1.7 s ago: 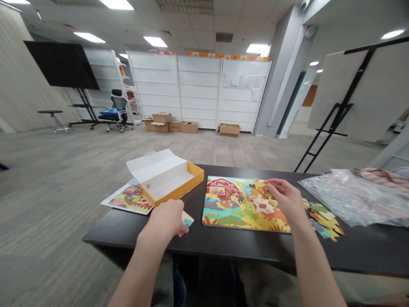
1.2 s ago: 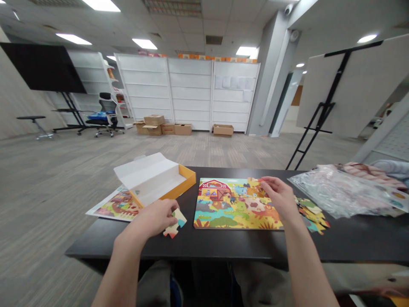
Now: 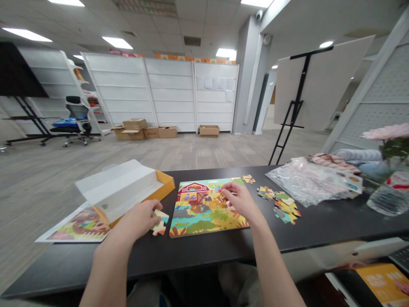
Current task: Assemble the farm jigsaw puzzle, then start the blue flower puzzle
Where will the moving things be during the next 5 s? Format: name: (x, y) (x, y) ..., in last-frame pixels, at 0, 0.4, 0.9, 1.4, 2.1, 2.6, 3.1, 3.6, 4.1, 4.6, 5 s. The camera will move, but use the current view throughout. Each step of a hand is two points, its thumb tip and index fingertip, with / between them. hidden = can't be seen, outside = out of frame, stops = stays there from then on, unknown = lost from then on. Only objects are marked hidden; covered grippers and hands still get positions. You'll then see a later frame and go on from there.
yellow and orange puzzle piece: hidden (205, 198) (195, 201) (192, 201) (154, 212) (155, 224) (151, 226) (147, 227) (143, 228) stops
brown and yellow puzzle piece: (266, 193) (266, 193) (266, 193) (266, 191) (227, 188) (191, 193) (182, 195) (184, 198) stops
left hand: (157, 219)/(161, 213) (206, 205)/(205, 190) (201, 206)/(200, 195) (197, 206)/(197, 195) (157, 215)/(161, 208) (150, 222)/(153, 216) (169, 213)/(168, 206) (187, 215)/(181, 202) (188, 216)/(181, 207) (188, 216)/(182, 209) (187, 216)/(181, 211)
right hand: (221, 191)/(221, 192) (211, 195)/(211, 196) (268, 194)/(270, 187) (267, 195)/(267, 185) (231, 186)/(233, 183) (197, 189)/(197, 182) (186, 191)/(182, 187) (187, 193)/(184, 191) (185, 198)/(184, 193) (184, 200)/(185, 194) (183, 201)/(184, 196)

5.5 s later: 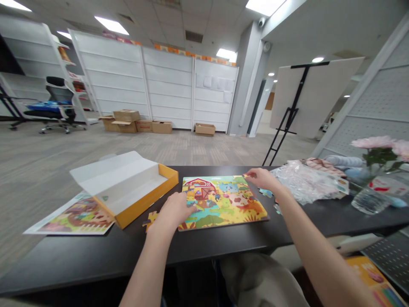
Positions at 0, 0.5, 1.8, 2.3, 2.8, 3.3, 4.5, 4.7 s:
yellow and orange puzzle piece: (151, 220) (151, 220) (151, 220) (151, 220) (151, 220) hidden (193, 193) (203, 193)
green tree corner puzzle piece: hidden (278, 190) (188, 174) (188, 177) (188, 181) stops
left hand: (196, 206)/(187, 202) (193, 209)/(187, 201) (195, 221)/(189, 203) (198, 224)/(190, 203) (197, 223)/(190, 204) (181, 203)/(182, 197) (191, 201)/(192, 189) (196, 199)/(201, 188)
right hand: (248, 178)/(247, 177) (287, 195)/(271, 191) (191, 175)/(191, 170) (193, 178)/(189, 174) (190, 182)/(187, 179) (190, 182)/(187, 180) (231, 181)/(230, 183) (210, 188)/(209, 187)

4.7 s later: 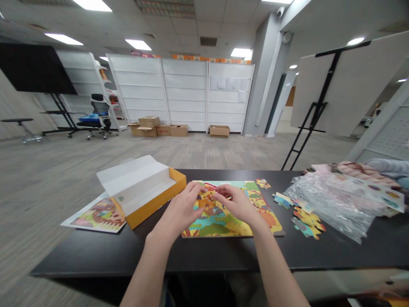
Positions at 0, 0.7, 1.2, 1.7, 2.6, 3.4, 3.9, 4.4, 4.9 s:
left hand: (200, 207)/(205, 195) (193, 210)/(194, 207) (194, 209)/(194, 206) (207, 208)/(207, 199) stops
right hand: (214, 196)/(214, 195) (216, 196)/(215, 191) (213, 194)/(212, 189) (229, 187)/(227, 186) (232, 198)/(230, 199) (235, 200)/(233, 200) (267, 194)/(263, 195) (309, 218)/(309, 218) (308, 225)/(306, 216)

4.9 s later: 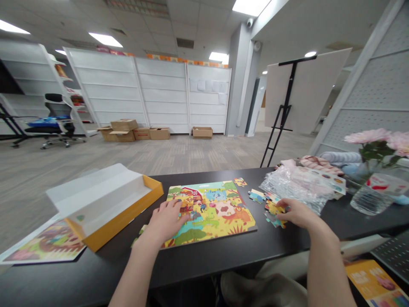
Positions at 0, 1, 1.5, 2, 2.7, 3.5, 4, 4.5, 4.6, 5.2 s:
yellow chick puzzle piece: (276, 208) (208, 204) (203, 202) (201, 202) (225, 194) (220, 199) (214, 203) (213, 207) stops
left hand: (187, 214)/(182, 204) (208, 208)/(203, 197) (198, 202)/(198, 197) (195, 203)/(194, 199) (176, 209)/(182, 206) (188, 215)/(189, 217) (181, 214)/(185, 215) (207, 222)/(208, 213) stops
right hand: (278, 216)/(277, 208) (215, 214)/(216, 194) (210, 197)/(211, 192) (210, 197)/(208, 190) (229, 192)/(227, 189) (224, 197)/(221, 195) (221, 199)/(216, 197) (219, 204)/(216, 201) (217, 207)/(215, 203) (216, 212)/(214, 209)

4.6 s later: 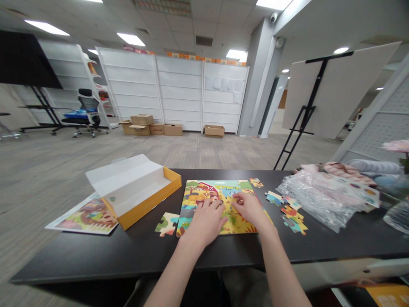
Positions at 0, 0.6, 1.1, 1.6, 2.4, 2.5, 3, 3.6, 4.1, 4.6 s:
left hand: (226, 218)/(226, 209) (226, 218)/(227, 210) (227, 217)/(228, 209) (228, 217)/(228, 209) (228, 217)/(228, 210) (228, 217)/(228, 210) (230, 218)/(228, 210) (237, 233)/(228, 208) stops
right hand: (234, 204)/(232, 200) (233, 208)/(230, 205) (233, 209)/(227, 204) (231, 206)/(228, 202) (232, 205)/(227, 198) (233, 205)/(227, 200) (238, 203)/(234, 206) (268, 198)/(266, 197) (290, 216)/(291, 209) (294, 218)/(291, 207)

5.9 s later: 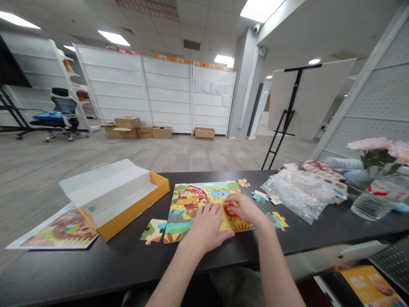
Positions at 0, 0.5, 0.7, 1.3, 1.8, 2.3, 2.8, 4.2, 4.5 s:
yellow and teal puzzle piece: (278, 220) (278, 220) (278, 219) (277, 216) (275, 212) (234, 190) (192, 200) (187, 206) (184, 210)
left hand: (235, 232)/(226, 210) (240, 230)/(231, 210) (239, 231)/(231, 211) (237, 231)/(231, 213) (235, 232)/(232, 209) (200, 197)/(202, 197) (171, 209)/(175, 208) (178, 212)/(178, 212) (180, 214)/(179, 213)
right hand: (231, 207)/(224, 203) (236, 208)/(232, 208) (245, 201)/(242, 198) (273, 224)/(277, 221) (274, 223)/(274, 211) (236, 191)/(238, 185) (201, 198)/(197, 194) (192, 209)/(188, 197) (188, 216)/(187, 204)

